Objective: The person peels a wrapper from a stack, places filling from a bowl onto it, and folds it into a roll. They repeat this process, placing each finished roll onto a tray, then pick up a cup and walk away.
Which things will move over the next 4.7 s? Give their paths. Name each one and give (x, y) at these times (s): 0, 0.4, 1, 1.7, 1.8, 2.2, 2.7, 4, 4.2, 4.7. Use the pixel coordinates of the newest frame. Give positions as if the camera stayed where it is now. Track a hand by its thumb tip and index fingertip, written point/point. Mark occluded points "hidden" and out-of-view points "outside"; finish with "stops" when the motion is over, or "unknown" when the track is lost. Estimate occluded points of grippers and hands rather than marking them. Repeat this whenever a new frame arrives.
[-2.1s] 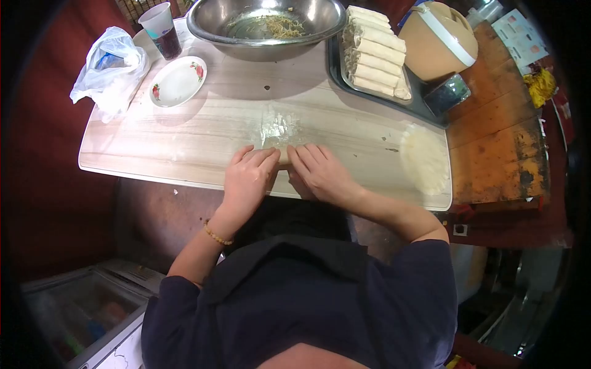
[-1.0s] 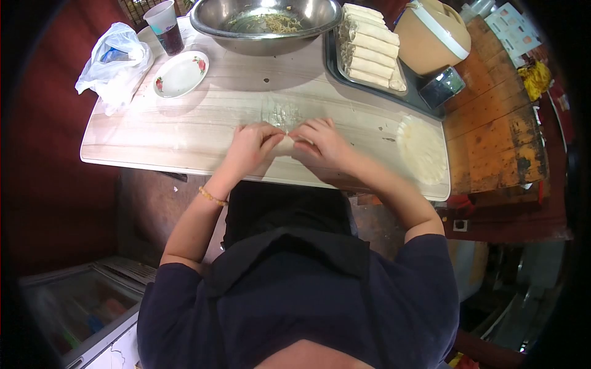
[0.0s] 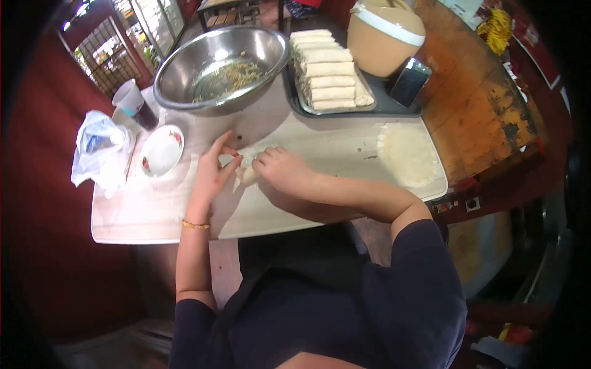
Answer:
rolled spring roll: (253, 173) (301, 62) (323, 44) stops
left hand: (240, 157)/(235, 130) (239, 135)/(237, 120) (232, 136)/(231, 126) (225, 137)/(223, 126) (225, 136)/(221, 126) (310, 186)/(307, 150) (388, 256)/(402, 237) (395, 156)/(385, 147) (394, 157)/(386, 147) (391, 160)/(385, 148)
right hand: (266, 171)/(260, 164) (311, 60)/(307, 58) (328, 48)/(319, 40) (357, 56)/(355, 49) (379, 98)/(380, 94) (393, 169)/(397, 159) (391, 167)/(395, 167) (397, 158)/(400, 160) (399, 157)/(401, 159) (410, 149)/(412, 150)

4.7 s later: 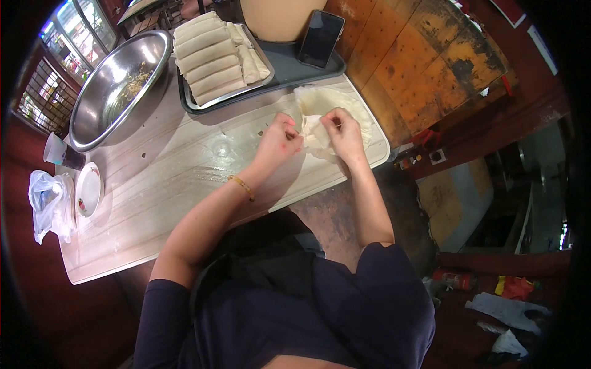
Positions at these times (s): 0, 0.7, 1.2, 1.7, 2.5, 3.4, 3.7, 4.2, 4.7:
thin round wrapper: (328, 118) (323, 103) (354, 78) (392, 20) (246, 150) (247, 155) stops
thin round wrapper: hidden hidden hidden (329, 120) (329, 120) (324, 126) (318, 116) (340, 102) (400, 49)
left hand: (301, 136)/(292, 123) (318, 144)/(316, 130) (323, 156)/(318, 134) (321, 155)/(318, 131) (209, 130)/(209, 129) (317, 150)/(322, 131) (326, 151)/(326, 127) (317, 149)/(310, 124) (320, 150)/(310, 121)
right hand: (323, 118)/(327, 118) (351, 86)/(355, 86) (409, 12)/(412, 12) outside (294, 130)/(306, 119) (329, 105)/(330, 104) (314, 110)/(322, 105) (371, 59)/(378, 63) (410, 5)/(417, 8)

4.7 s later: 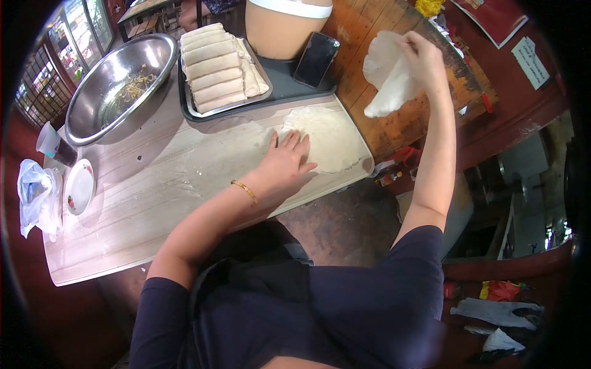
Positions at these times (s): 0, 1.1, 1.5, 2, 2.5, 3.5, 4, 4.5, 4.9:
thin round wrapper: (390, 74) (220, 141) (179, 158) (190, 143) (232, 137) (256, 136) (219, 148) (244, 149) (243, 149)
left hand: (312, 163)/(303, 136) (208, 143)/(203, 136) (146, 163)/(148, 154) (149, 139)/(153, 140) (210, 133)/(205, 130) (228, 138)/(235, 121) (237, 125)/(253, 96) (210, 136)/(214, 118) (214, 148)/(211, 132)
right hand: (403, 35)/(408, 37) (233, 135)/(220, 116) (187, 124)/(184, 111) (206, 100)/(207, 94) (315, 144)/(323, 135) (290, 109)/(286, 104) (304, 154)/(313, 145) (302, 146)/(308, 141) (313, 137)/(314, 136)

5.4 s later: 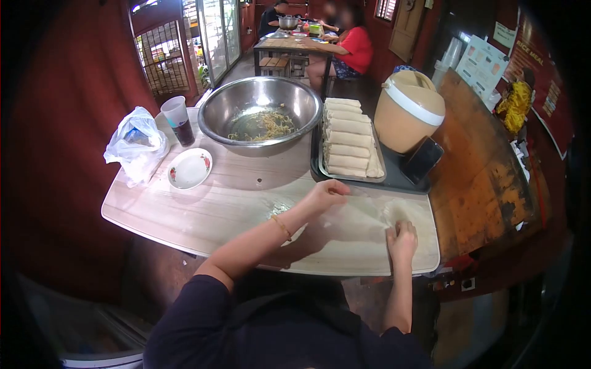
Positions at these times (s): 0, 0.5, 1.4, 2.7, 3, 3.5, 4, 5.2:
thin round wrapper: (356, 214) (349, 218) (374, 221) stops
thin round wrapper: (406, 217) (406, 217) (418, 227) (415, 224) (416, 220) (467, 193) (429, 204) (416, 216)
left hand: (345, 199)/(347, 189) (318, 188)/(320, 180) (401, 230)/(400, 229) (398, 242)/(404, 229) (396, 244)/(400, 230) (398, 241)/(404, 225) (409, 201)/(411, 188) (381, 213)/(382, 192)
right hand: (391, 224)/(398, 222) (402, 238)/(407, 225) (401, 232)/(405, 230) (404, 216)/(412, 216) (439, 211)/(441, 211) (494, 176)/(495, 174) (457, 177)/(457, 174) (440, 210)/(439, 210)

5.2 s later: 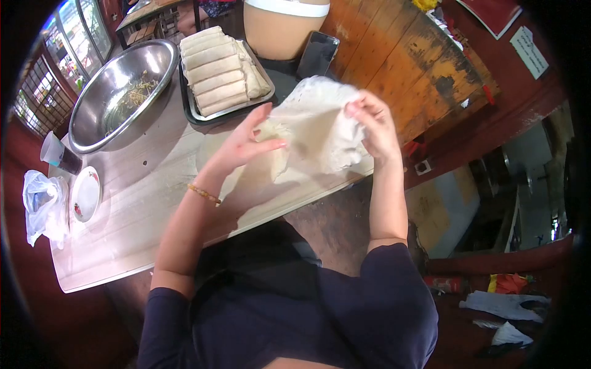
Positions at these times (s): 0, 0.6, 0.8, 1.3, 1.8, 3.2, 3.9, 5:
thin round wrapper: (245, 168) (245, 168) (245, 168) (233, 160) (237, 168) (284, 150) (283, 145) hidden
thin round wrapper: (270, 155) (270, 155) (270, 155) (239, 155) (234, 164) (279, 148) (279, 140) hidden
thin round wrapper: (319, 122) (254, 132) (175, 181) (163, 223) (140, 236) hidden (208, 152) (146, 156)
left hand: (276, 133)/(270, 108) (230, 100)/(234, 94) (194, 126)/(199, 117) (120, 205)/(133, 183) (114, 224)/(123, 198) (135, 155)/(132, 144) (211, 155)/(215, 148) (104, 177)/(106, 171)
right hand: (348, 104)/(347, 104) (350, 96)/(330, 101) (334, 108)/(331, 114) (251, 131)/(263, 111) (266, 128)/(269, 116) (260, 108)/(266, 100) (302, 101)/(304, 99) (173, 139)/(162, 129)

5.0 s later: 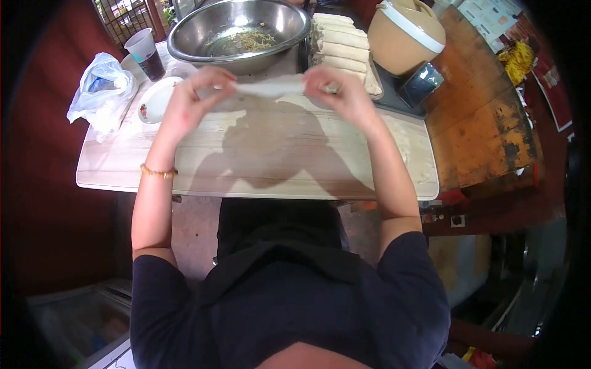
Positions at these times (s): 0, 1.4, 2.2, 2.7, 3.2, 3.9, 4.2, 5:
thin round wrapper: (270, 89) (273, 142) stops
left hand: (225, 83)/(228, 79) (249, 90)/(238, 93) (247, 84)/(238, 90) stops
right hand: (311, 88)/(307, 74) (243, 38)/(244, 30) (244, 63)/(237, 60) (253, 63)/(244, 57) (253, 63)/(242, 58) (252, 62)/(242, 59) (248, 54)/(238, 46) (248, 59)/(240, 51)

